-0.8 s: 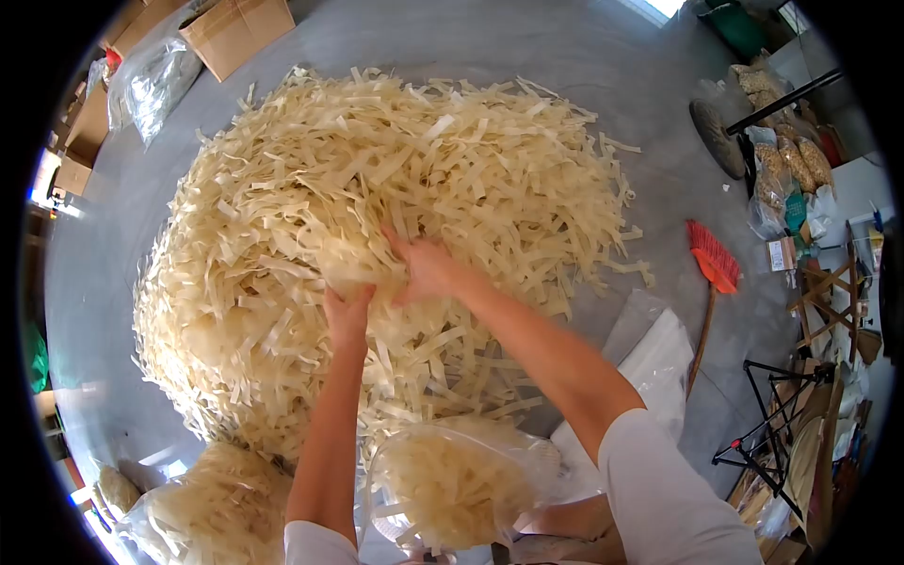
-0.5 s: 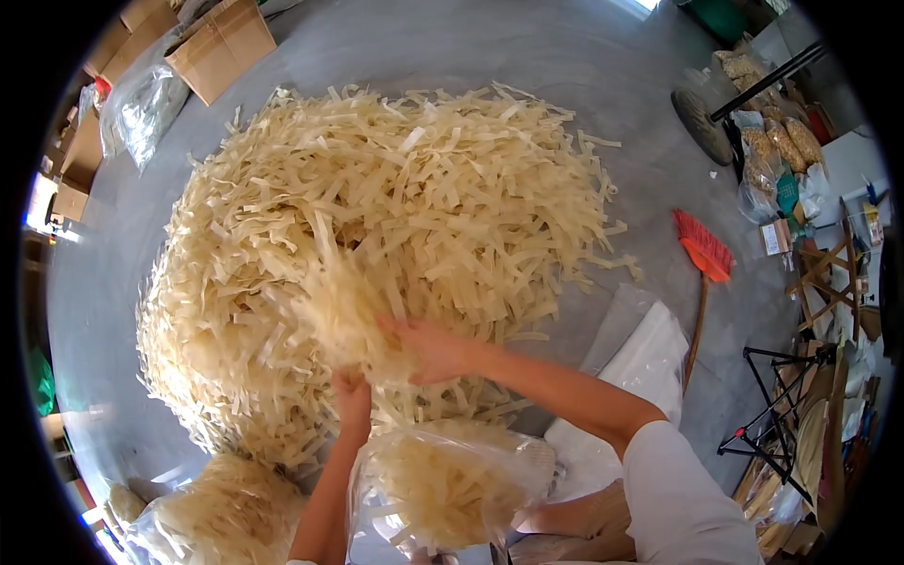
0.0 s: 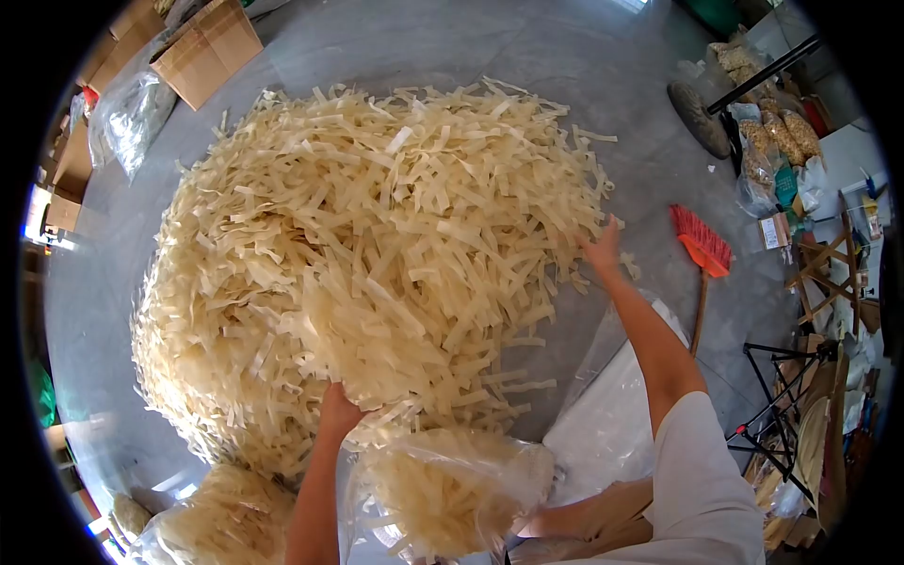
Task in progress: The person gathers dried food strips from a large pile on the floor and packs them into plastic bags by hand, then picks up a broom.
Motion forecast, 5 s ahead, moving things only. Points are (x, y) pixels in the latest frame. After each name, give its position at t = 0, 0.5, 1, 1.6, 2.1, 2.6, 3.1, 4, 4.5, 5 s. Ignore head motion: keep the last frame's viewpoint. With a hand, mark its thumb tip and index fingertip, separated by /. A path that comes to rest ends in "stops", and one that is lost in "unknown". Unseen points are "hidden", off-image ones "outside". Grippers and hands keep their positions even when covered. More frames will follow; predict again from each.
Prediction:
bunch of pale dried food strips: (364, 336) (365, 337) (394, 316) (328, 358) outside (443, 512) (433, 509) hidden hidden hidden
clear plastic bag of dried strips: (446, 492) (446, 492) (446, 492) (446, 492) (446, 492) (446, 492) (446, 491) (441, 487) (448, 523) (456, 519)
left hand: (376, 398)/(351, 366) (382, 392)/(361, 369) (401, 371)/(370, 350) (343, 435)/(329, 395) outside (460, 549)/(405, 522) (392, 553)/(354, 523) (359, 561)/(364, 564) outside outside
right hand: (568, 239)/(596, 204) (532, 204)/(547, 195) (460, 302)/(463, 267) (408, 395)/(400, 329) outside (487, 544)/(466, 501) (474, 513)/(462, 483) (504, 502)/(514, 469) outside/(545, 554) (554, 512)/(556, 504)

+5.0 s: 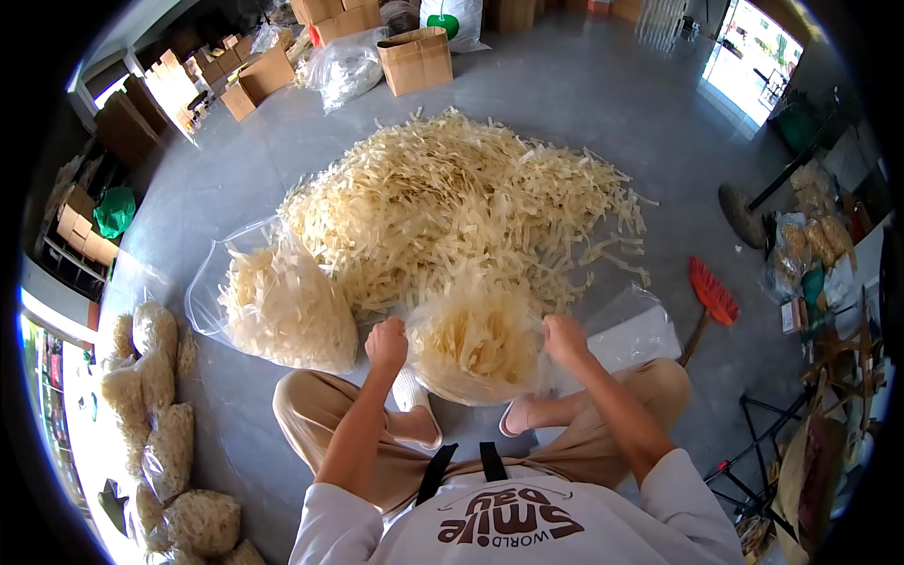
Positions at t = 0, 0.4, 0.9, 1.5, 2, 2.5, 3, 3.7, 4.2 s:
clear plastic bag of dried strips: (476, 346) (472, 366) (474, 367) (478, 359) stops
red broom with wooden handle: (699, 329) (699, 329) (699, 329) (699, 329) (699, 329) (699, 329) (679, 365) (696, 360) (661, 363)
left hand: (397, 328)/(397, 330) (381, 349)/(389, 356) (397, 354)/(403, 361) (403, 355)/(395, 352) (399, 346)/(373, 328) (316, 330)/(316, 322) (315, 337)/(315, 334) (332, 328)/(330, 322) (345, 327)/(343, 321)
right hand: (545, 330)/(548, 328) (554, 342)/(553, 348) (552, 342)/(553, 344) (551, 346)/(555, 332) (699, 327)/(701, 318) (641, 436)/(641, 434) (626, 442)/(628, 434) (684, 396)/(683, 398) (654, 436)/(662, 425)

